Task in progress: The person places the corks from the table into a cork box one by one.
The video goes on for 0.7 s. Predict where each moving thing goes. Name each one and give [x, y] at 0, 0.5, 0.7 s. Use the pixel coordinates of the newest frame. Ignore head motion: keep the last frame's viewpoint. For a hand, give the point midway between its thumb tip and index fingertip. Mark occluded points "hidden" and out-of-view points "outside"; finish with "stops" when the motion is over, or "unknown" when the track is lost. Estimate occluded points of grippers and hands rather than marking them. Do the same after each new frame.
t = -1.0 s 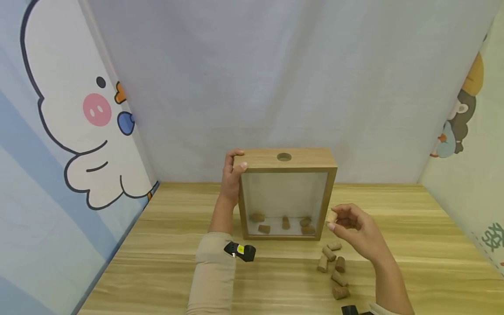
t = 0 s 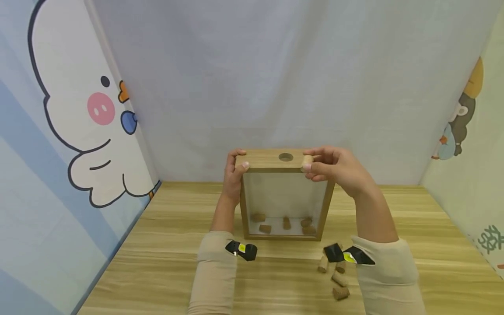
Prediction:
pale cork: [307, 163] [292, 145] [290, 145]
right hand: [299, 161] [284, 147] [283, 148]

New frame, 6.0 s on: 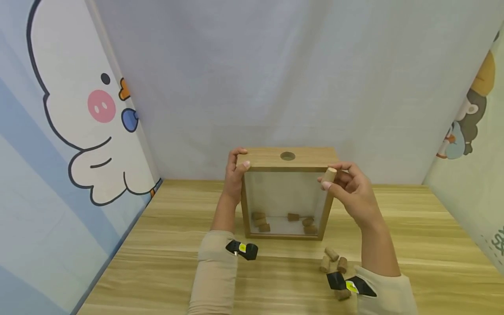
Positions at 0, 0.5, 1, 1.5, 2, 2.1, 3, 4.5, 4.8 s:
pale cork: [329, 176] [318, 148] [293, 142] [286, 147] [279, 223] stops
dark brown cork: [342, 265] [342, 265] [342, 265] [342, 265] [342, 265] [342, 265] [342, 265] [345, 264] [346, 256]
right hand: [320, 176] [311, 153] [288, 144] [282, 148] [288, 154] [293, 160] [329, 229] [336, 256] [336, 248]

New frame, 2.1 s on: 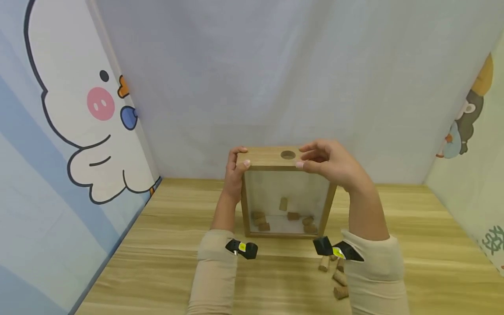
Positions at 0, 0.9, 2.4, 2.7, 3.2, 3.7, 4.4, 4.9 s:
dark brown cork: [340, 265] [340, 265] [344, 263] [345, 255] [347, 224] [346, 204] [330, 155] [293, 139]
right hand: [294, 159] [330, 229] [335, 255] [336, 247] [339, 221] [339, 204] [320, 159] [288, 142]

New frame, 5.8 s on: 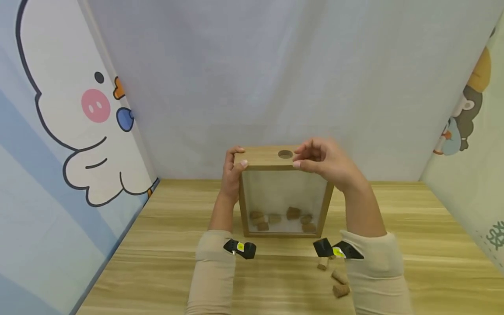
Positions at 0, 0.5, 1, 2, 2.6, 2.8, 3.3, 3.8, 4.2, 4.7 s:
tan cork: [330, 251] [330, 251] [330, 251] [330, 252] [334, 251] [335, 244] [335, 220] [328, 195] [317, 172] [290, 142]
right hand: [290, 161] [310, 193] [324, 215] [323, 243] [326, 244] [325, 238] [328, 216] [319, 193] [310, 173] [283, 143]

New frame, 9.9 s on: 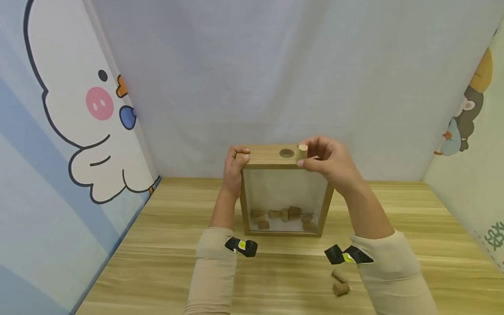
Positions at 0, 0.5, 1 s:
tan cork: [302, 153] [288, 141] [288, 138]
right hand: [293, 159] [282, 144] [281, 139]

